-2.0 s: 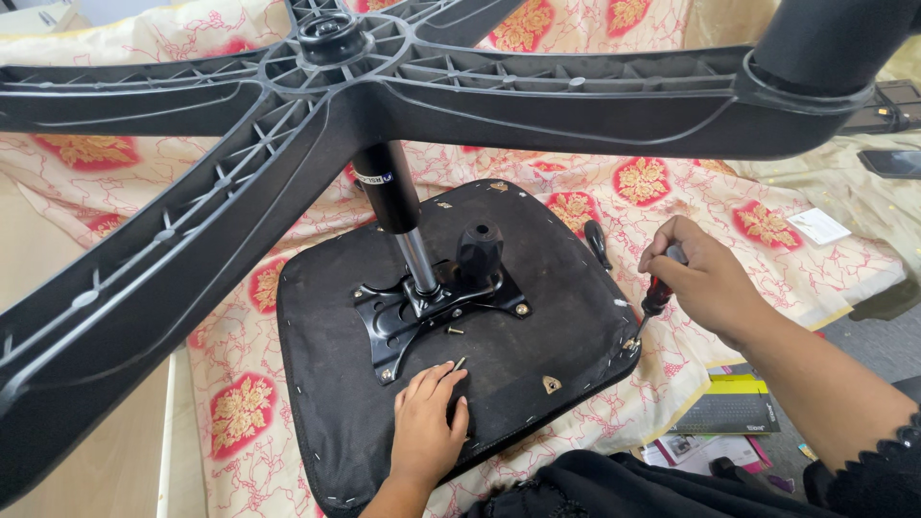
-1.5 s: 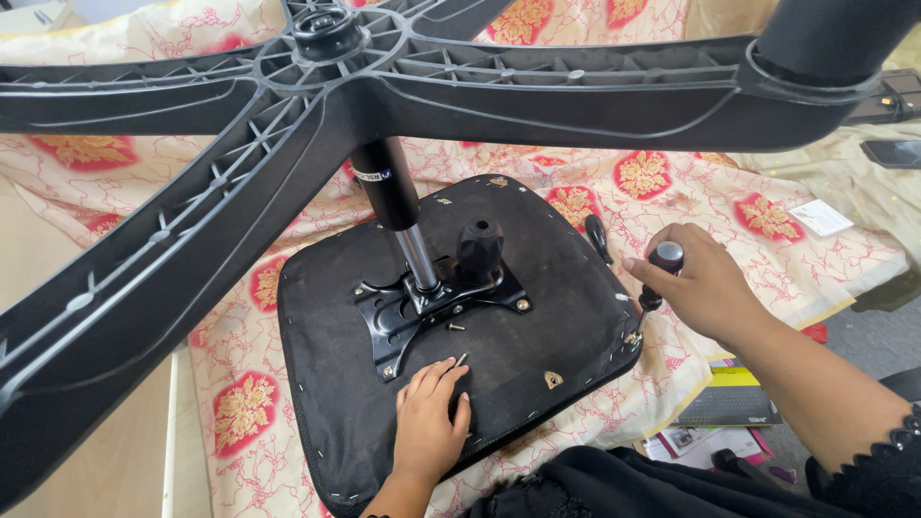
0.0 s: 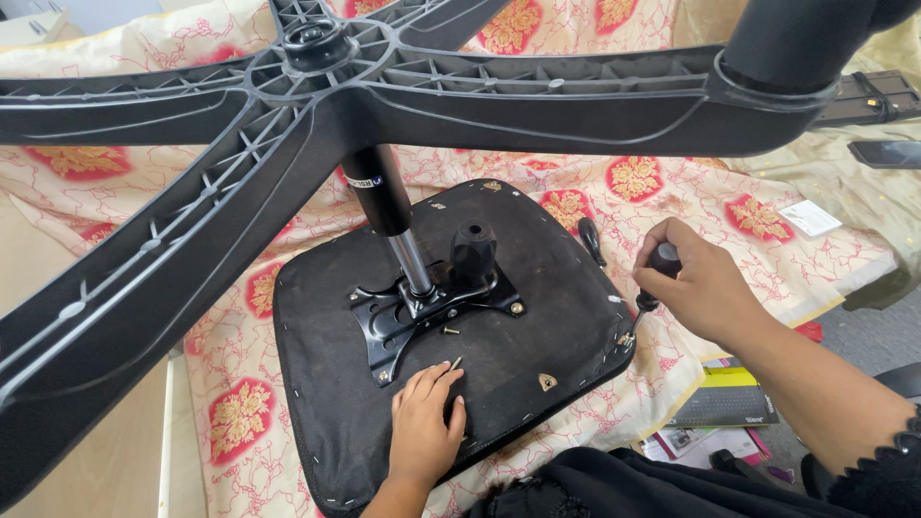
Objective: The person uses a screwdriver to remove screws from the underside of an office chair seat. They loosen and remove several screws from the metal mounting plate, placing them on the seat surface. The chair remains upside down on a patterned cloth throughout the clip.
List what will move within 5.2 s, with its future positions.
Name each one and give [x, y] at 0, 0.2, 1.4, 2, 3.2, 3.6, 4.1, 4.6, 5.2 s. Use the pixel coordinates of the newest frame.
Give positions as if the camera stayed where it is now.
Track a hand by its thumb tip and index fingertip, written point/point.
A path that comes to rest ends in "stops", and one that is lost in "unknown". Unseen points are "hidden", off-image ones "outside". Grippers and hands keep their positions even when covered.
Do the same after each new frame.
black and red screwdriver: [651, 294] [651, 298] [648, 304] [651, 303] [656, 296] [632, 265] [561, 322] [565, 329] [565, 329]
right hand: [642, 276]/[649, 258] [639, 277]/[652, 256] [642, 286]/[648, 279] [650, 287]/[657, 265] [654, 283]/[654, 262] [637, 278]/[635, 271] [580, 380]/[560, 375] [611, 327]/[616, 296] [638, 338]/[640, 322]

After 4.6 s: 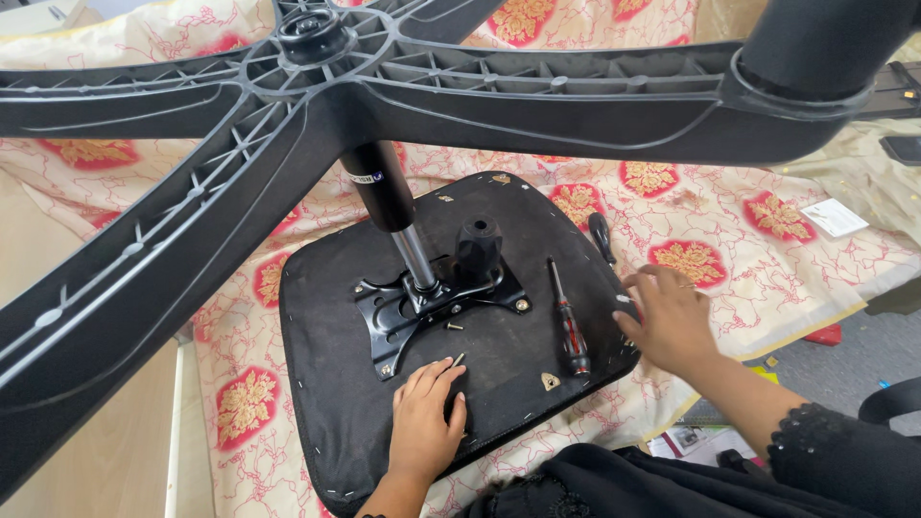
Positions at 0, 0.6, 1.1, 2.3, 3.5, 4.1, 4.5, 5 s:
silver screw: [632, 339] [632, 339] hidden [632, 342] [634, 340] [634, 339] [632, 343] [561, 345]
right hand: [617, 324]/[623, 293] [645, 336]/[648, 319] [632, 348]/[619, 339] [626, 351]/[631, 326] [637, 348]/[625, 333] [628, 344]/[637, 329] [640, 344]/[635, 334] [546, 334]/[552, 327]

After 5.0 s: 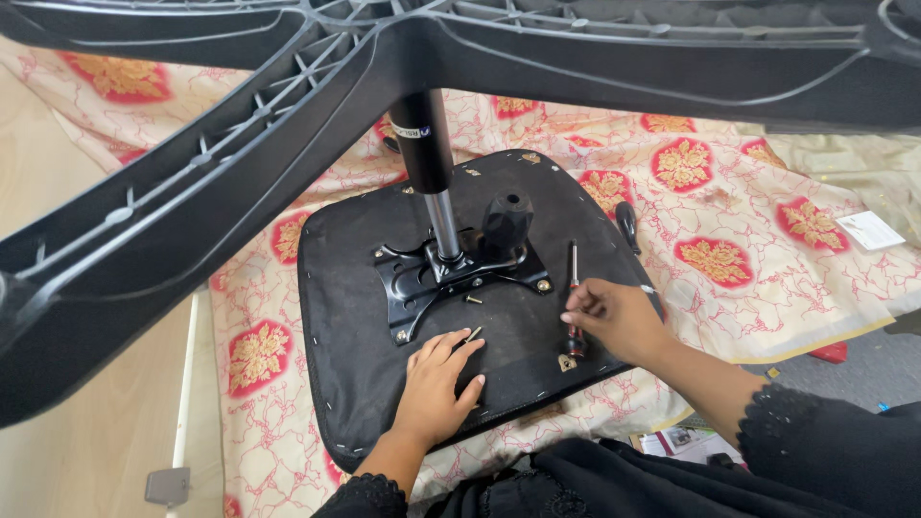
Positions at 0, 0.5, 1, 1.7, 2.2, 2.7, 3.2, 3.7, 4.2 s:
black and red screwdriver: [574, 305] [574, 305] [574, 305] [574, 305] [601, 327] [586, 326] [601, 310] [484, 311] [439, 309]
silver screw: [580, 329] [508, 323] [488, 301] stops
silver screw: hidden [443, 372] [445, 365] [454, 333] stops
left hand: [479, 381]/[480, 343] [454, 377]/[437, 343] [448, 371]/[443, 357] [451, 391]/[456, 358] [461, 392]/[470, 360] [453, 383]/[430, 342] [442, 366]/[400, 332] [436, 362]/[402, 325] [428, 310]/[411, 290]
right hand: [565, 319]/[571, 313] [521, 326]/[513, 318] [558, 346]/[545, 327] [565, 349]/[577, 322] [570, 348]/[581, 320] [590, 351]/[591, 331] [649, 286]/[660, 270] [479, 272]/[486, 248] [435, 303]/[420, 263]

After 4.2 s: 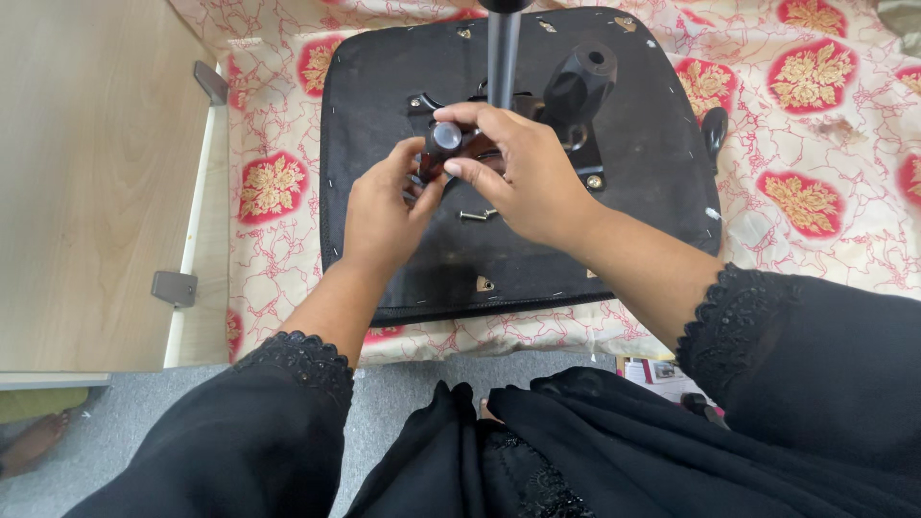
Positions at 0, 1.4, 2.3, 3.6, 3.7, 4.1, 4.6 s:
black and red screwdriver: [436, 155] [391, 129] [241, 118] hidden hidden hidden hidden
left hand: [441, 179]/[427, 151] [423, 154]/[399, 146] [437, 177]/[411, 147] [401, 146]/[394, 129] [399, 145]/[393, 132] [401, 132]/[405, 135] [413, 147]/[408, 139]
right hand: [449, 169]/[441, 112] [563, 235]/[593, 195] [567, 236]/[589, 202] [566, 242]/[587, 209] stops

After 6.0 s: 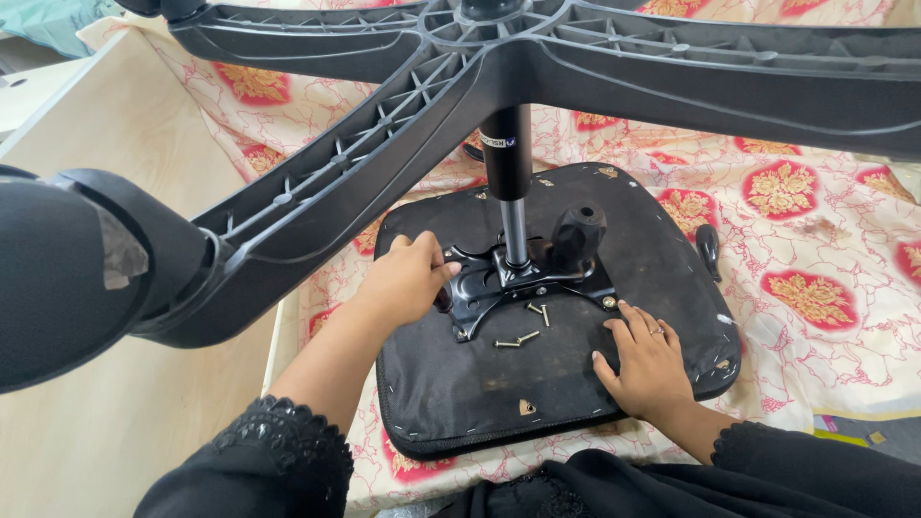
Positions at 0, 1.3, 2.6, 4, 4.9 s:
black and red screwdriver: [439, 295] [452, 282] [464, 277] [462, 280] [470, 271]
left hand: [454, 266]/[433, 260] [460, 289]/[458, 270] [476, 278]/[475, 265] [496, 270]/[472, 277] [488, 280]/[477, 259]

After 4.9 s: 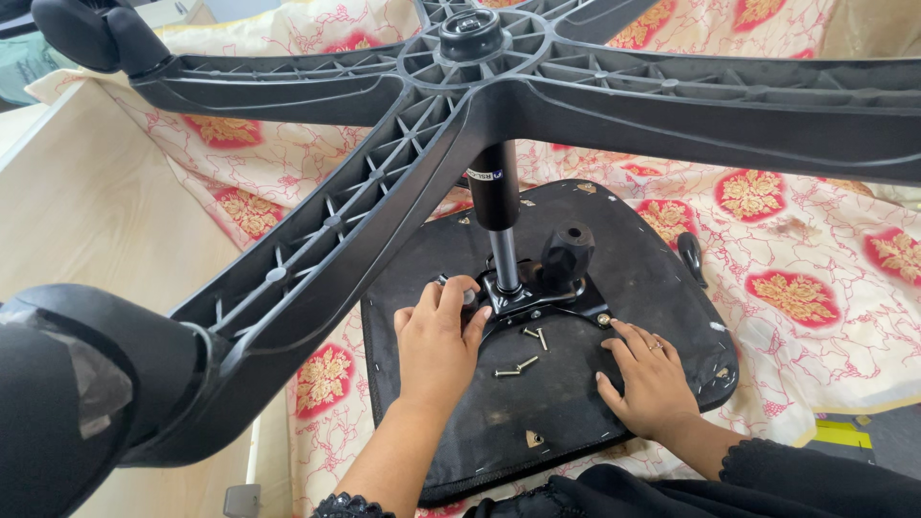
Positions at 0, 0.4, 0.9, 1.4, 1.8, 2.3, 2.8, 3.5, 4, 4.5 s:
black and red screwdriver: [466, 302] [473, 292] [471, 301] [447, 310] [448, 317] [446, 305] [444, 314] [451, 301] [457, 322] [459, 297]
left hand: [485, 310]/[473, 290] [483, 295]/[470, 273] [467, 322]/[474, 263] [474, 316]/[445, 302] [487, 314]/[451, 311] [462, 296]/[458, 296] [475, 306]/[442, 310] [453, 301]/[456, 289] [494, 317]/[453, 310] [468, 300]/[474, 272]

